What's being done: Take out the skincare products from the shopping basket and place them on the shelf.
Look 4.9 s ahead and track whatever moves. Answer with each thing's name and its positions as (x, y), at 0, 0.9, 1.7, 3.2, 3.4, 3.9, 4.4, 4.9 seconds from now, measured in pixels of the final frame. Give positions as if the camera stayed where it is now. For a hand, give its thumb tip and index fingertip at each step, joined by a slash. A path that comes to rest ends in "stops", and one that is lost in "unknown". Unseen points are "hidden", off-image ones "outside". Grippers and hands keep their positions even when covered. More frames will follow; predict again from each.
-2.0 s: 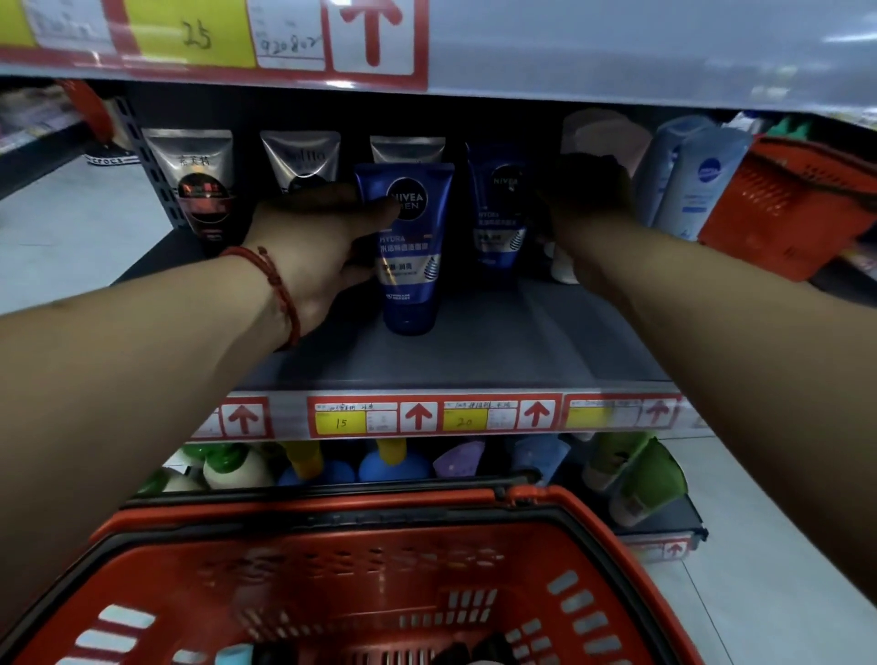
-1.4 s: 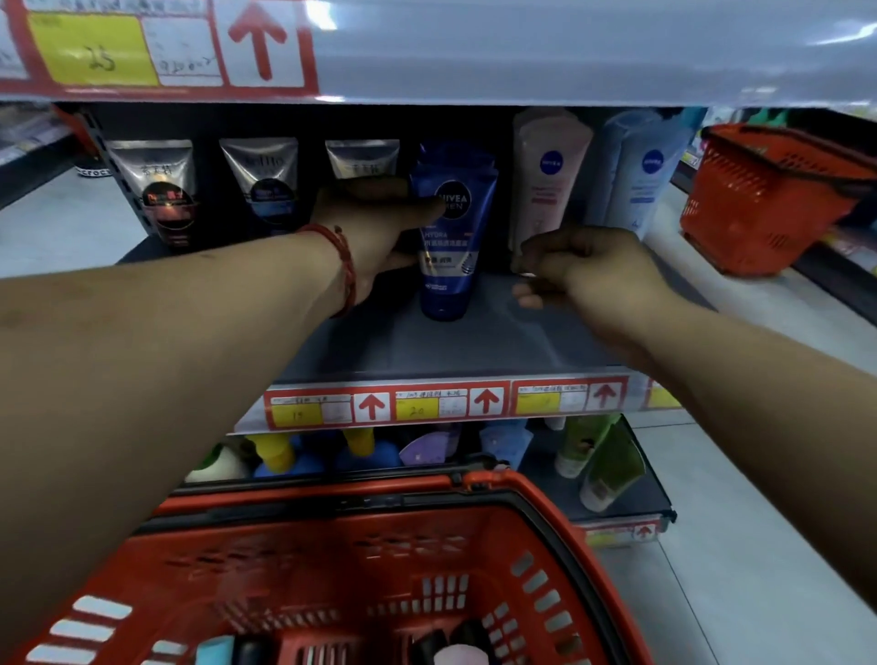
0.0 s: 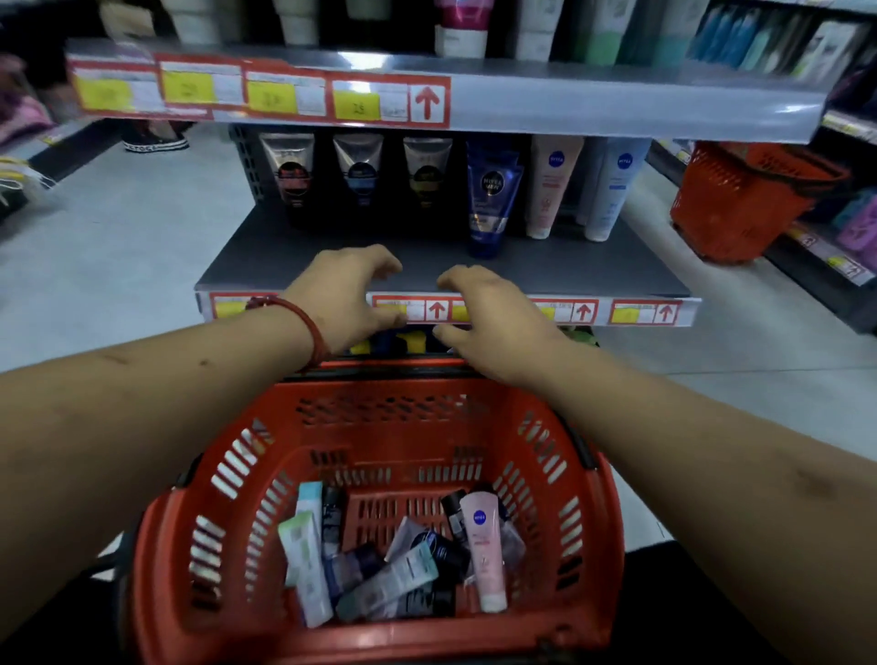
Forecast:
white tube with teal cap: (389, 581) (390, 576) (417, 573) (293, 431) (282, 403) (260, 307) (245, 209) (253, 188)
silver-black Softto tube with green-blue label: (430, 548) (430, 548) (420, 539) (398, 409) (402, 379) (387, 298) (360, 211) (368, 191)
left hand: (408, 317)/(398, 267) (366, 598)/(366, 561) (395, 598)/(394, 572) (331, 394)/(332, 412) (326, 369)/(329, 382) (290, 309)/(302, 311) (272, 223)/(278, 212) (271, 206)/(277, 196)
right hand: (437, 326)/(440, 280) (444, 581)/(444, 528) (442, 552)/(449, 550) (398, 425)/(407, 420) (400, 395)/(405, 379) (385, 322)/(394, 297) (359, 237)/(374, 216) (353, 207)/(379, 195)

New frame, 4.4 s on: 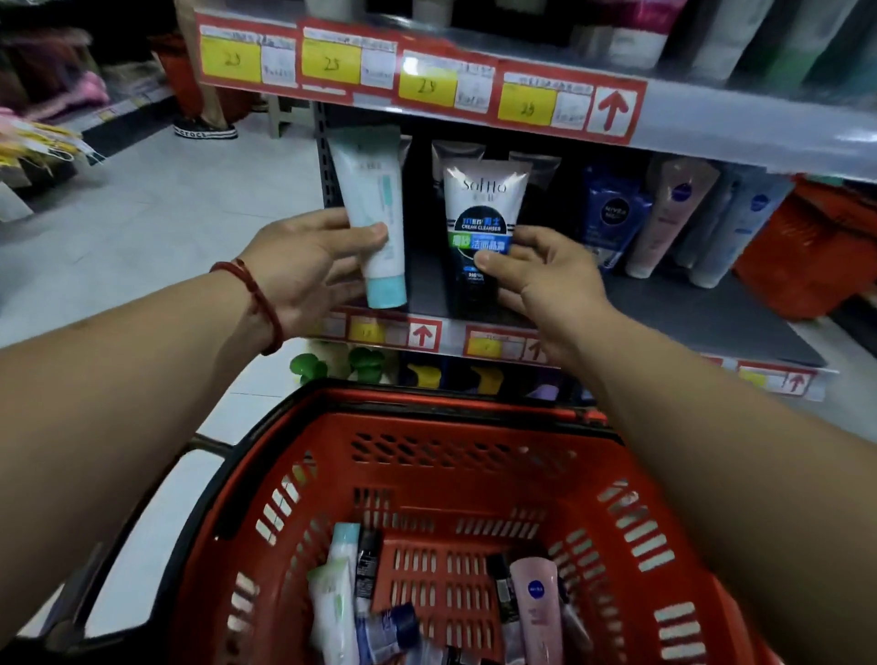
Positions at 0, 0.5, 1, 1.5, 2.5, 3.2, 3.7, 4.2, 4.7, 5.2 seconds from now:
white tube with teal cap: (375, 217) (366, 195) (358, 206) (415, 241) outside outside outside stops
silver-black Softto tube with green-blue label: (481, 230) (464, 206) (460, 197) (463, 190) stops
left hand: (385, 234)/(386, 221) (369, 212)/(372, 201) (364, 219)/(365, 209) (422, 264)/(421, 244) outside outside outside (718, 164)/(699, 71) (453, 439)/(454, 360) (387, 605)/(412, 536)
right hand: (478, 260)/(493, 237) (449, 222)/(472, 211) (450, 219)/(468, 208) (478, 243)/(491, 221) outside outside outside (764, 171)/(790, 79) (495, 439)/(493, 352) (530, 609)/(526, 532)

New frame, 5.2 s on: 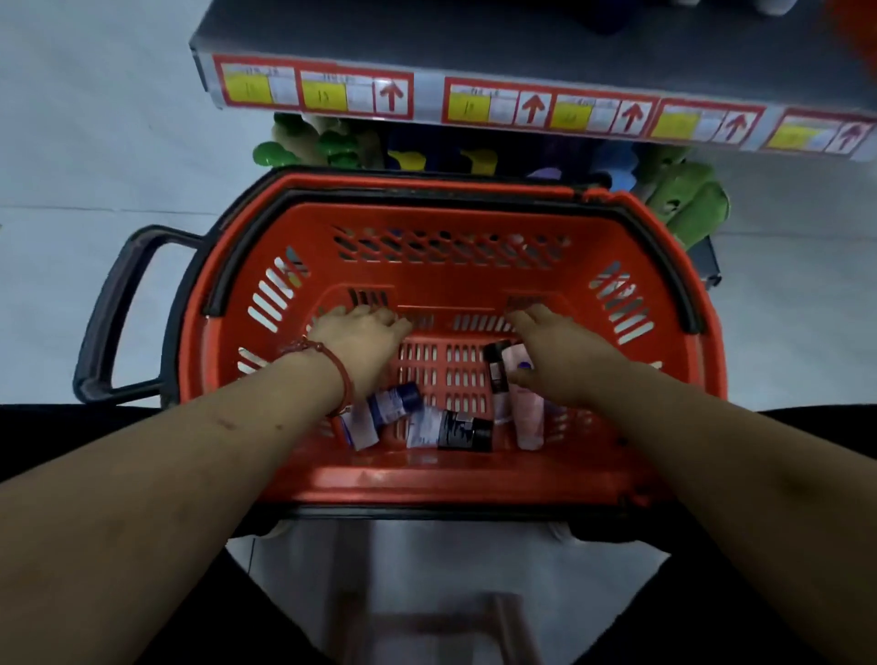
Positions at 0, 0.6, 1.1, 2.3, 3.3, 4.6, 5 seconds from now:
blue Nivea Men tube: (380, 413) (392, 397) (409, 403) (412, 93) outside outside outside
pink Nivea tube: (525, 398) (521, 391) (509, 395) (540, 137) (594, 58) (660, 26) outside
left hand: (384, 375)/(404, 322) (366, 411)/(378, 388) (392, 424)/(406, 396) (418, 168)/(428, 140) (396, 1)/(422, 30) outside outside
right hand: (511, 373)/(514, 315) (505, 399)/(526, 370) (501, 410)/(522, 386) (550, 163)/(538, 135) (600, 82)/(591, 44) (664, 42)/(658, 9) (767, 6)/outside

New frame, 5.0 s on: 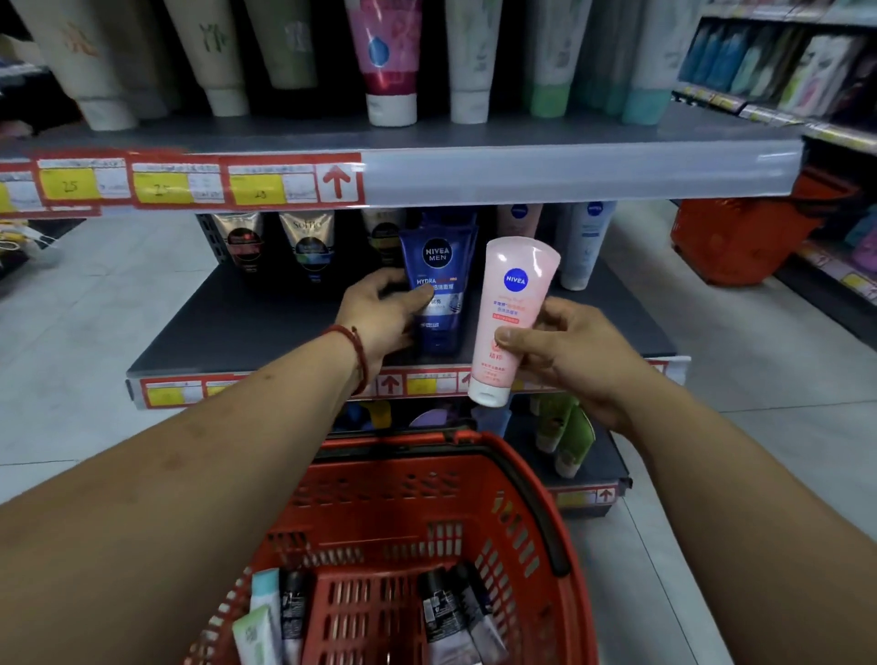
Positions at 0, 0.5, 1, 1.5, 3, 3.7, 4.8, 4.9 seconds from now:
pink Nivea tube: (508, 319) (517, 326) (561, 276) (527, 250) (519, 255) stops
white tube with light green end: (256, 640) (256, 640) (256, 640) (256, 640) (256, 640) (256, 640) outside outside
left hand: (433, 291)/(425, 281) (442, 300)/(434, 285) (438, 309)/(413, 297) (427, 298)/(404, 294) (414, 366)/(381, 313) (280, 628)/(278, 559) (278, 635)/(245, 610) (272, 630)/(244, 599)
right hand: (499, 338)/(500, 316) (510, 345)/(511, 322) (551, 299)/(562, 281) (523, 269)/(535, 245) (473, 346)/(497, 298) (355, 608)/(351, 521) outside outside

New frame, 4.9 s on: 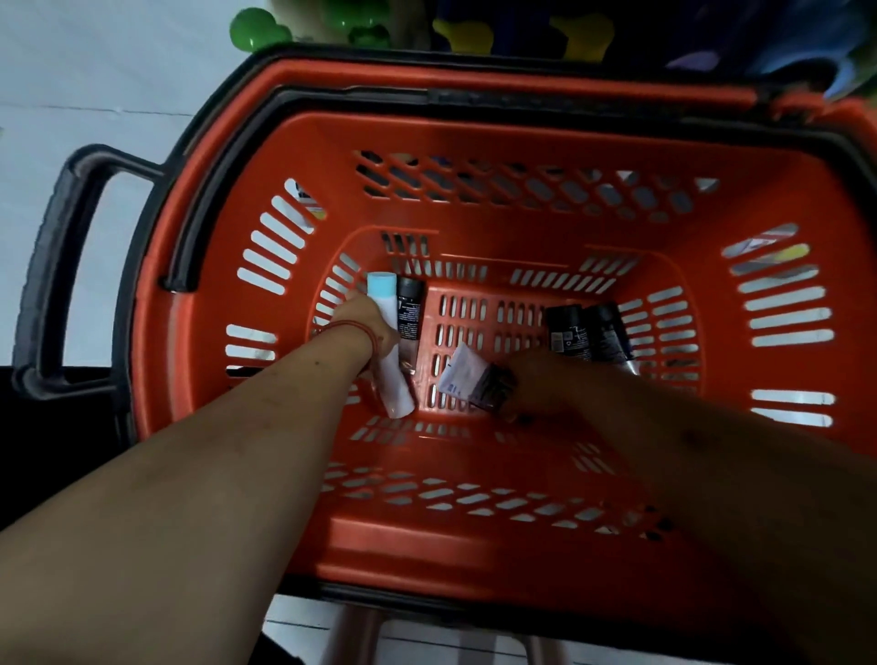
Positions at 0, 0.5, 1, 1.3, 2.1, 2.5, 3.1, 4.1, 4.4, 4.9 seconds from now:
white tube with light green end: (388, 373) (353, 270) outside outside outside outside outside hidden hidden hidden
silver-black Softto tube with blue label: (480, 381) (513, 274) (671, 25) outside outside outside outside hidden hidden hidden
left hand: (391, 331)/(355, 297) (382, 172)/(399, 206) outside outside outside outside outside unknown
right hand: (498, 414)/(491, 392) (552, 328)/(524, 313) (578, 112)/(541, 121) outside outside outside outside unknown

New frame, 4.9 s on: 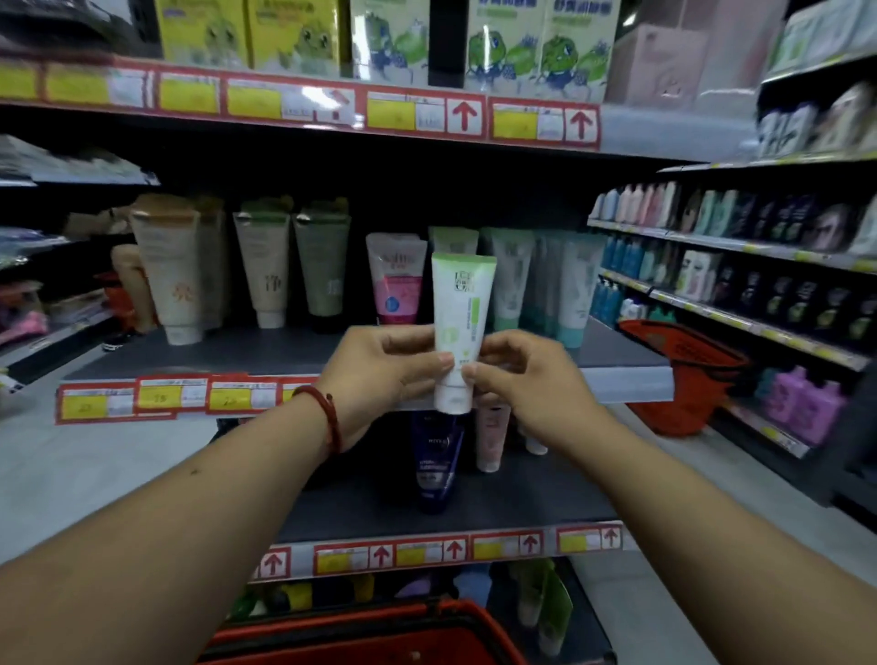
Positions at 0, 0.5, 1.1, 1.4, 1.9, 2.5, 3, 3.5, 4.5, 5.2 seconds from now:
white tube with light green end: (459, 330) (454, 293) (466, 296) stops
white tube with teal cap: outside outside outside outside outside outside outside outside (209, 658) (222, 583)
silver-black Softto tube with gold label: outside outside outside outside outside outside outside outside (371, 595) (385, 574)
left hand: (448, 362)/(454, 337) (448, 323)/(443, 306) (392, 361)/(389, 332) (260, 454)/(252, 412) outside/(212, 607) outside outside outside (219, 645)/(222, 632) (215, 594)/(219, 580)
right hand: (466, 366)/(467, 352) (458, 323)/(458, 312) (442, 357)/(461, 323) (346, 446)/(362, 387) outside/(286, 611) outside outside outside (322, 647)/(340, 604) (357, 593)/(364, 577)

